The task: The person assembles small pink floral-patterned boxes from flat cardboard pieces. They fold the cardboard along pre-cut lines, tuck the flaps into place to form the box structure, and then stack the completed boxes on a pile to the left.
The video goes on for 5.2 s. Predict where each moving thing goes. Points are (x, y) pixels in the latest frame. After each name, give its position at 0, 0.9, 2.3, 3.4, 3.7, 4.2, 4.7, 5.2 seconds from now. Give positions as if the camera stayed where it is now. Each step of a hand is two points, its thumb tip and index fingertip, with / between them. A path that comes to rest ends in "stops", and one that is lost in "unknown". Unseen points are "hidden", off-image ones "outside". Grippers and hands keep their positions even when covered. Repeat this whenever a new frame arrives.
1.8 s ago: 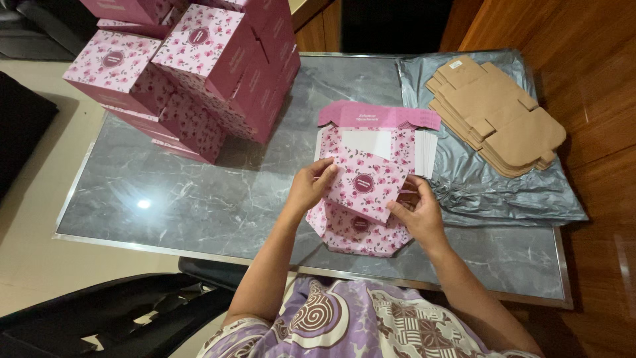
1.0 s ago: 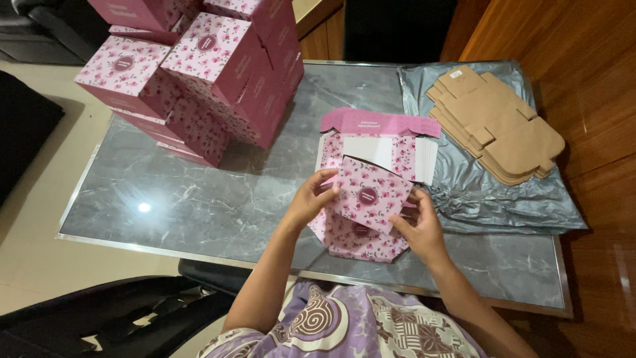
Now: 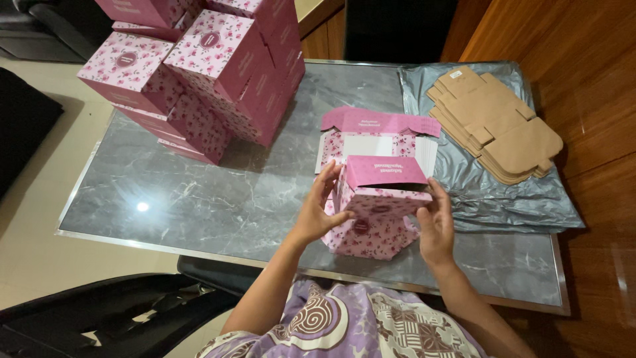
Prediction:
pink floral cardboard box: (383, 187) (367, 190) (341, 195) (237, 170) (229, 162) (229, 158) stops
left hand: (355, 218)/(331, 162) (339, 194)/(332, 162) (312, 199)/(296, 170) (273, 204)/(257, 181) (254, 191)/(246, 173) (249, 190)/(244, 171) (242, 188)/(231, 166) (337, 208)/(326, 179)
right hand: (421, 209)/(430, 180) (402, 211)/(405, 185) (378, 199)/(380, 176) (350, 191)/(344, 176) (368, 188)/(363, 178) (372, 194)/(366, 187) (385, 198)/(380, 192) (394, 215)/(397, 196)

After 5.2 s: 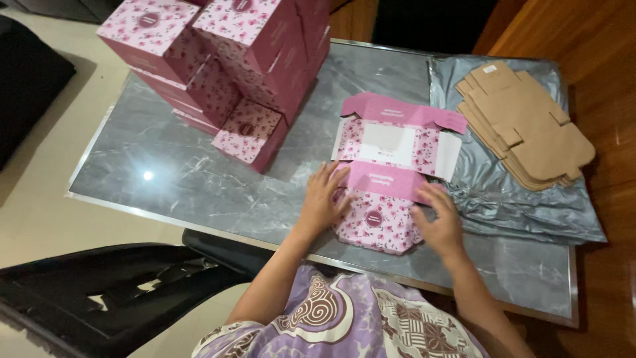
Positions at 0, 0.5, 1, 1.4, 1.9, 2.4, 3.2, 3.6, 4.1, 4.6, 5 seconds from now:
pink floral cardboard box blank: (384, 171) (383, 175) (386, 174) (421, 162) (424, 129) (378, 136) (394, 144) (388, 138) stops
left hand: (355, 198)/(347, 167) (342, 254)/(361, 200) (337, 218)/(364, 207) (351, 194)/(328, 161) (359, 194)/(342, 158) (339, 170)/(336, 137) (380, 220)/(382, 210) (385, 215)/(383, 209) (366, 212)/(340, 163) (375, 222)/(377, 185) (389, 236)/(396, 189)
right hand: (413, 210)/(419, 192) (385, 260)/(376, 218) (389, 250)/(387, 223) (472, 194)/(470, 189) (473, 199)/(480, 182) (419, 226)/(435, 193) (408, 221)/(412, 216) (399, 213)/(413, 215) (411, 213)/(458, 181) (413, 215)/(411, 187) (388, 225)/(399, 191)

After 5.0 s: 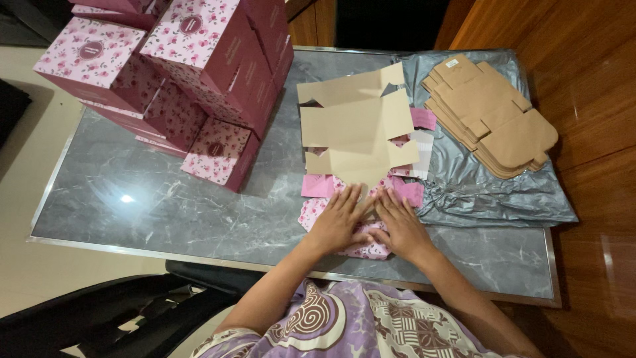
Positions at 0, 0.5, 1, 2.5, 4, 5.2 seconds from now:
pink floral cardboard box blank: (357, 142) (358, 143) (358, 147) (360, 152) (371, 154) (368, 196)
left hand: (372, 241)/(373, 194) (368, 233)/(370, 191) (300, 187)/(292, 168) (324, 195)/(341, 189) (350, 192)/(310, 153) (338, 221)/(329, 179)
right hand: (370, 230)/(376, 195) (377, 225)/(371, 203) (425, 193)/(447, 170) (406, 188)/(384, 179) (399, 194)/(413, 189) (405, 186)/(407, 157)

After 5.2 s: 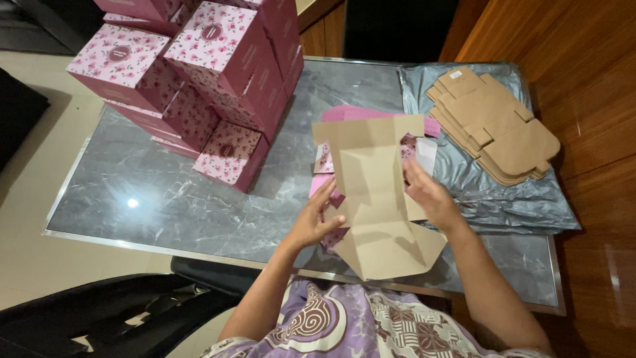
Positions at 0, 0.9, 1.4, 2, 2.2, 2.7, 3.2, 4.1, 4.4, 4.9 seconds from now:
pink floral cardboard box blank: (373, 196) (381, 202) (370, 210) (371, 213) (372, 214) (371, 210) (371, 206) (380, 154) (384, 155) (385, 154)
left hand: (343, 219)/(334, 179) (369, 215)/(359, 201) (325, 170)/(300, 149) (341, 152)/(329, 128) (342, 148)/(332, 129) (333, 137)/(330, 128) (340, 147)/(348, 137) (302, 187)/(307, 170) (325, 201)/(326, 190) (325, 203)/(329, 195)
right hand: (409, 187)/(411, 159) (401, 172)/(401, 167) (389, 181)/(402, 148) (387, 186)/(375, 159) (376, 184)/(372, 155) (384, 190)/(388, 146) (372, 250)/(360, 213) (397, 217)/(395, 194) (387, 212)/(382, 195) (393, 185)/(393, 181)

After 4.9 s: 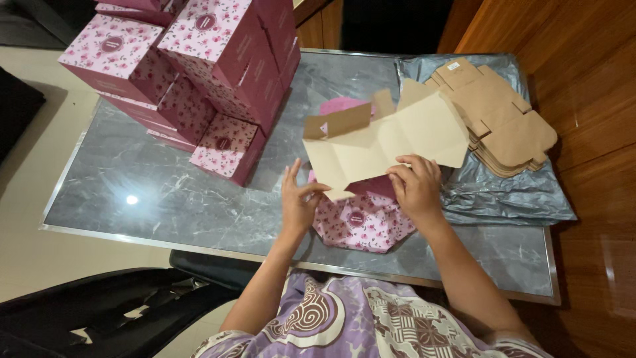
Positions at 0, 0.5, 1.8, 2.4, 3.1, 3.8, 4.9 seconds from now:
pink floral cardboard box blank: (383, 145) (364, 134) (361, 138) (368, 133) (382, 139) (375, 141) (376, 142)
left hand: (322, 195)/(326, 187) (361, 198)/(367, 187) (369, 162)/(364, 172) (378, 169)/(376, 176) (370, 181)/(372, 177) (366, 179)/(364, 173) (369, 182)/(369, 176)
right hand: (390, 177)/(390, 173) (384, 173)/(383, 161) (375, 198)/(382, 183) (376, 196)/(382, 193) (419, 175)/(435, 158) (394, 168)/(395, 162) (385, 182)/(382, 173)

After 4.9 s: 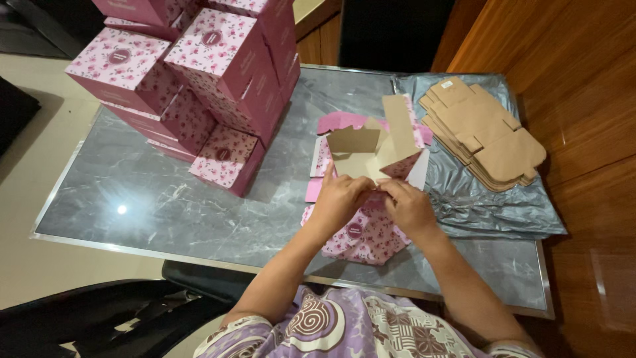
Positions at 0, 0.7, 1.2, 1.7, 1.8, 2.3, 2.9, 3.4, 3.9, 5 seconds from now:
pink floral cardboard box blank: (376, 155) (408, 150) (392, 166) (394, 185) (388, 181) (386, 175) (384, 176) (387, 176) (374, 167) (369, 166)
left hand: (370, 193)/(369, 188) (373, 184)/(373, 158) (343, 163)/(364, 155) (362, 192)/(370, 209) (351, 191)/(369, 204) (332, 193)/(334, 204) (358, 186)/(363, 198) (353, 182)/(358, 192) stops
right hand: (385, 194)/(381, 185) (377, 195)/(383, 182) (362, 213)/(395, 179) (399, 184)/(397, 176) (400, 182)/(395, 168) (400, 172)/(405, 156) (388, 184)/(393, 171) (374, 197)/(390, 181) (405, 205)/(397, 178) (396, 190)/(393, 188)

